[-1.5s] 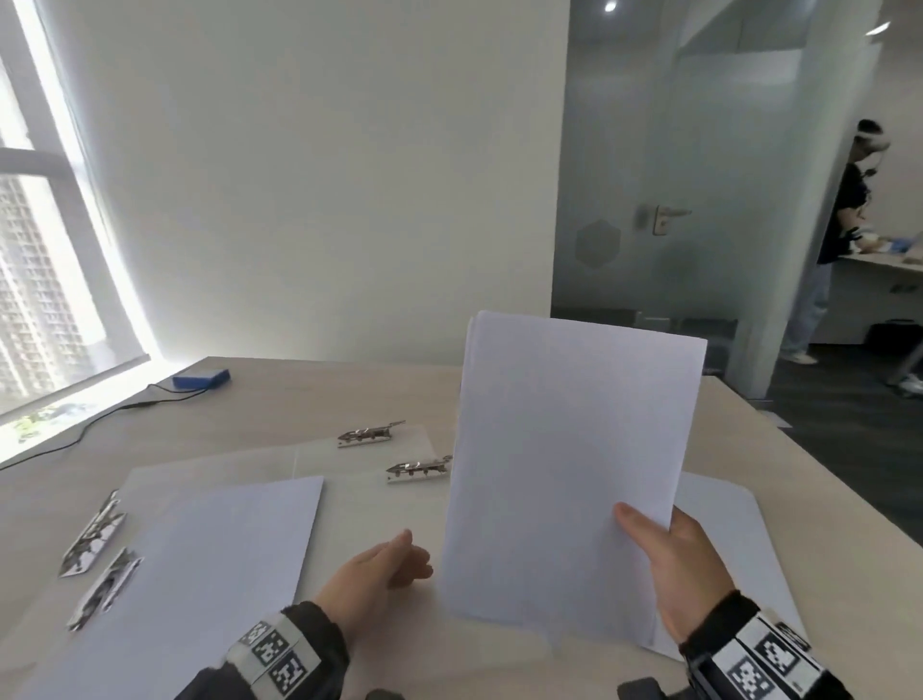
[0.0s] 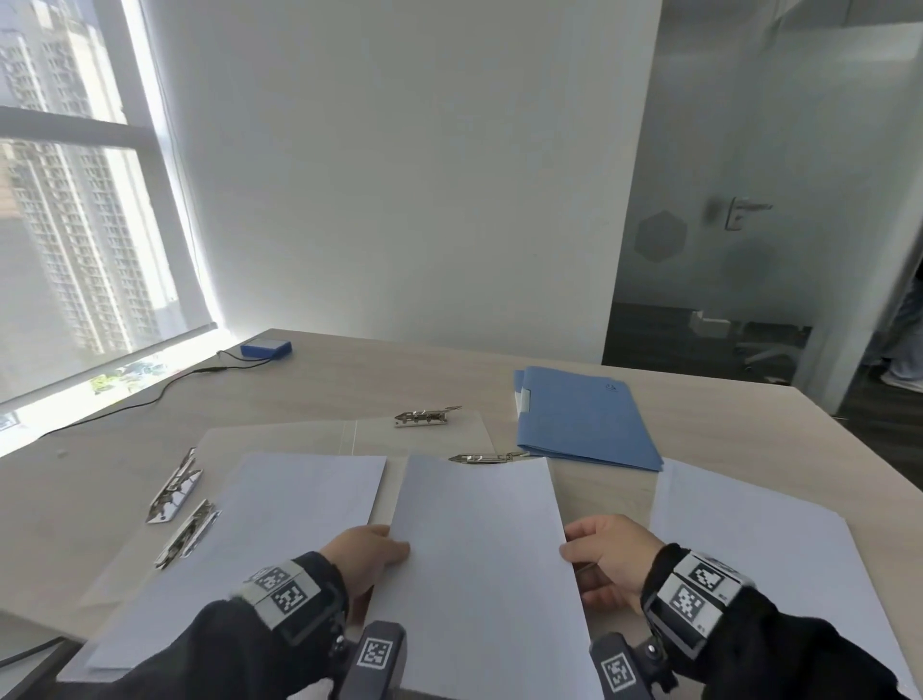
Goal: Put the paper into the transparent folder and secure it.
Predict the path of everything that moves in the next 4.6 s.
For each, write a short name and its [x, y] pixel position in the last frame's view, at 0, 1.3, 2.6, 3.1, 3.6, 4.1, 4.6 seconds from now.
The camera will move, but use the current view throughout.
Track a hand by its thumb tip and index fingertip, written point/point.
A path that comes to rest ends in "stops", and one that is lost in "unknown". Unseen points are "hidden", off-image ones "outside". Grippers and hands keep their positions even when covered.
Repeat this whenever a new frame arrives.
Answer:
white paper stack: [479, 574] [476, 567] [468, 563] [480, 557] [534, 496] [610, 445] [608, 536]
transparent clip folder: [378, 556] [378, 556] [378, 556] [372, 550] [418, 514] [496, 441] [561, 449]
left hand: [403, 558]/[412, 557] [395, 519]/[396, 507] [389, 517]/[386, 502] [390, 523]/[389, 511] [421, 497]/[441, 503] [428, 484]/[434, 497] [460, 472]/[485, 458]
right hand: [565, 558]/[553, 553] [526, 433]/[526, 440] [531, 482]/[520, 475] [582, 549]/[562, 557] [627, 542]/[595, 509] [706, 520]/[679, 487] [668, 525]/[643, 499]

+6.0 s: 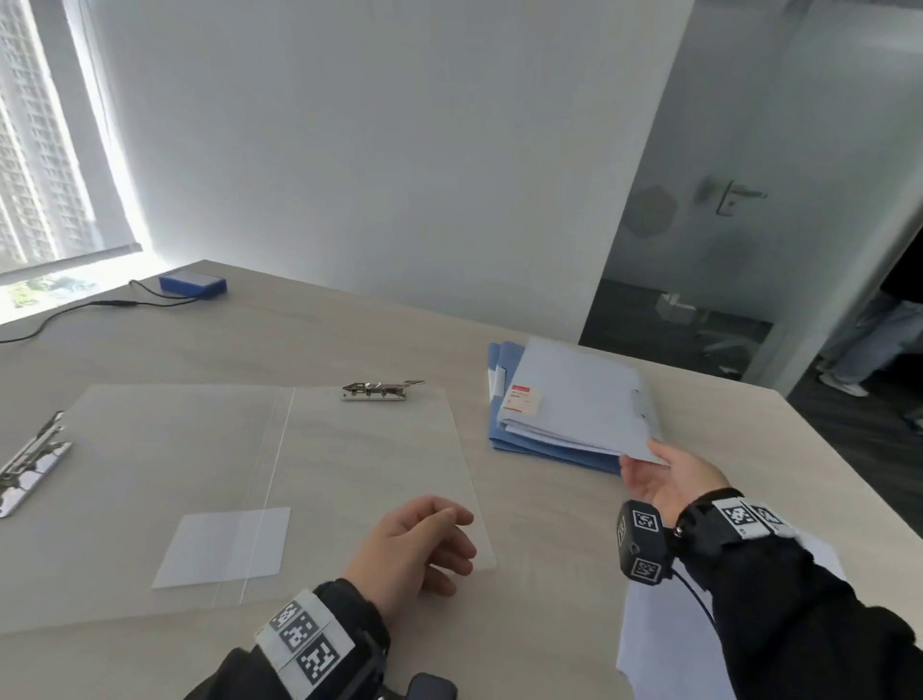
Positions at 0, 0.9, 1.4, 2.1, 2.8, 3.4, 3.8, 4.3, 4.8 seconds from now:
white paper stack: [685, 628] [791, 663] [813, 689] outside outside outside outside outside outside
left hand: [450, 515]/[470, 528] [666, 614]/[650, 548] [681, 644]/[663, 565] [694, 653]/[674, 574] [716, 639]/[663, 576] outside/[729, 624] [748, 589]/[688, 498] [809, 540]/[844, 552] [758, 569]/[785, 584]
right hand: [643, 442]/[631, 449] outside outside outside outside outside outside outside outside

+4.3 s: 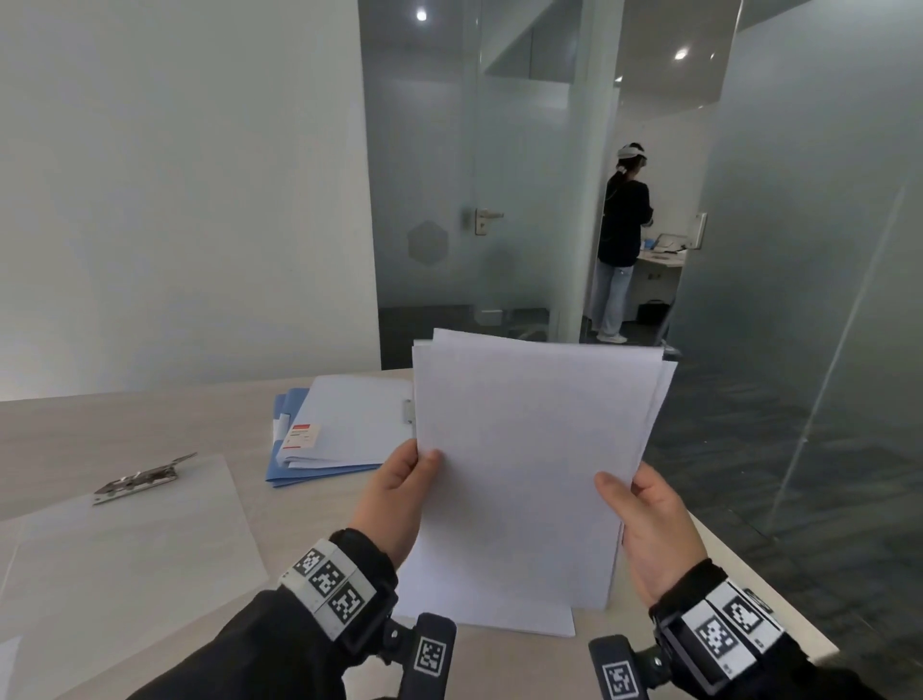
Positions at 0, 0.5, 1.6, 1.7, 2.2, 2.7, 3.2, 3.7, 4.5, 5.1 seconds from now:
white paper stack: [531, 473] [505, 460] [232, 514] [198, 545] outside outside outside outside outside outside
left hand: [435, 451]/[455, 450] [421, 484]/[439, 486] outside outside outside outside outside outside outside outside/[2, 674]
right hand: [600, 478]/[588, 462] [580, 504]/[561, 489] [261, 547]/[241, 543] [219, 569]/[197, 567] outside outside [42, 665]/[21, 649] [27, 670]/outside [14, 663]/outside [211, 586]/[189, 594]

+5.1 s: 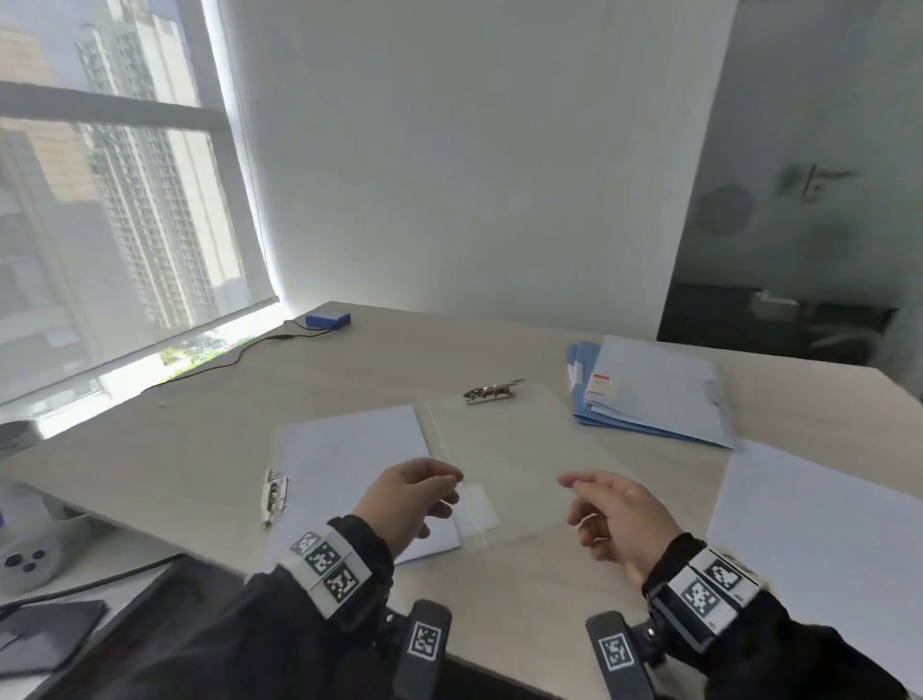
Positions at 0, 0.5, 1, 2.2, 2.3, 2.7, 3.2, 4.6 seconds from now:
white paper stack: [822, 541] [887, 570] outside outside outside [891, 528] [637, 476] [540, 557]
transparent clip folder: [454, 469] [454, 469] [454, 469] [454, 469] [454, 469] [454, 469] [443, 486] [438, 538]
left hand: [450, 481]/[464, 484] [746, 554]/[704, 516] outside outside outside [569, 438]/[566, 432] [501, 473]/[529, 511] [459, 477]/[459, 486]
right hand: [573, 487]/[556, 485] outside outside outside outside outside [687, 517]/[668, 505] [642, 492]/[641, 488]

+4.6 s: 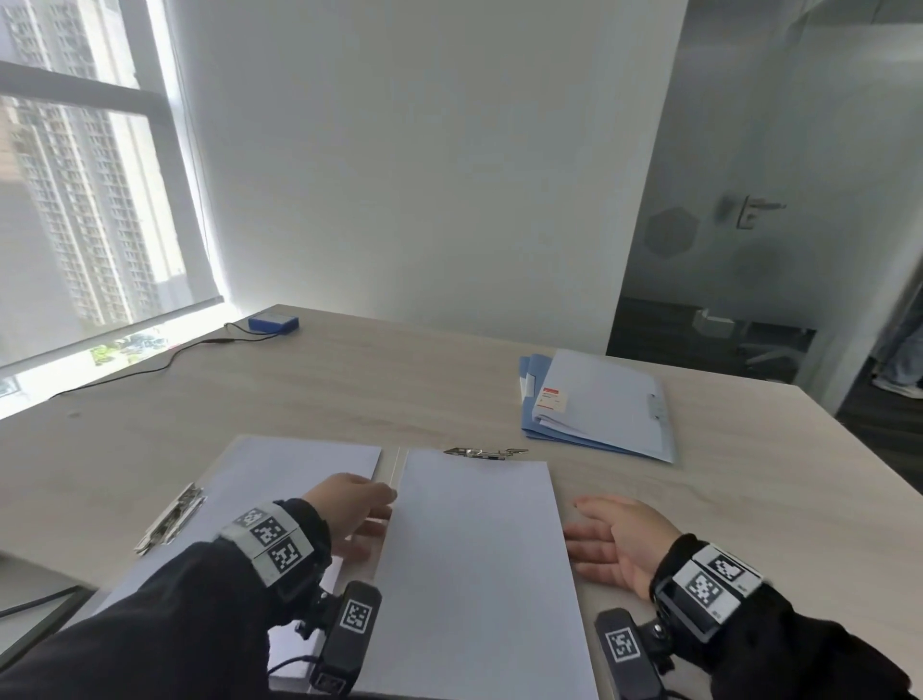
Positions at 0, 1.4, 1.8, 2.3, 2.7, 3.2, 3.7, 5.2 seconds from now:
white paper stack: [252, 505] [252, 505] [252, 505] [252, 505] [252, 505] [252, 505] [434, 390] hidden
white paper stack: [479, 570] [479, 570] [479, 570] [479, 570] [479, 570] [502, 521] [608, 445] hidden
transparent clip folder: [375, 556] [375, 556] [375, 556] [375, 556] [375, 556] [388, 527] [508, 412] [608, 406]
left hand: [393, 494]/[394, 503] [374, 497]/[386, 489] [379, 499]/[385, 490] [376, 500]/[384, 493] [384, 505]/[389, 494] [416, 497]/[437, 495] [412, 457]/[430, 481] [555, 417]/[552, 405]
right hand: [576, 506]/[576, 501] [468, 461]/[454, 451] [468, 458]/[458, 441] [586, 508]/[569, 499] [594, 521]/[583, 522] [581, 541]/[553, 503] [670, 505]/[662, 466] [673, 455]/[661, 436]

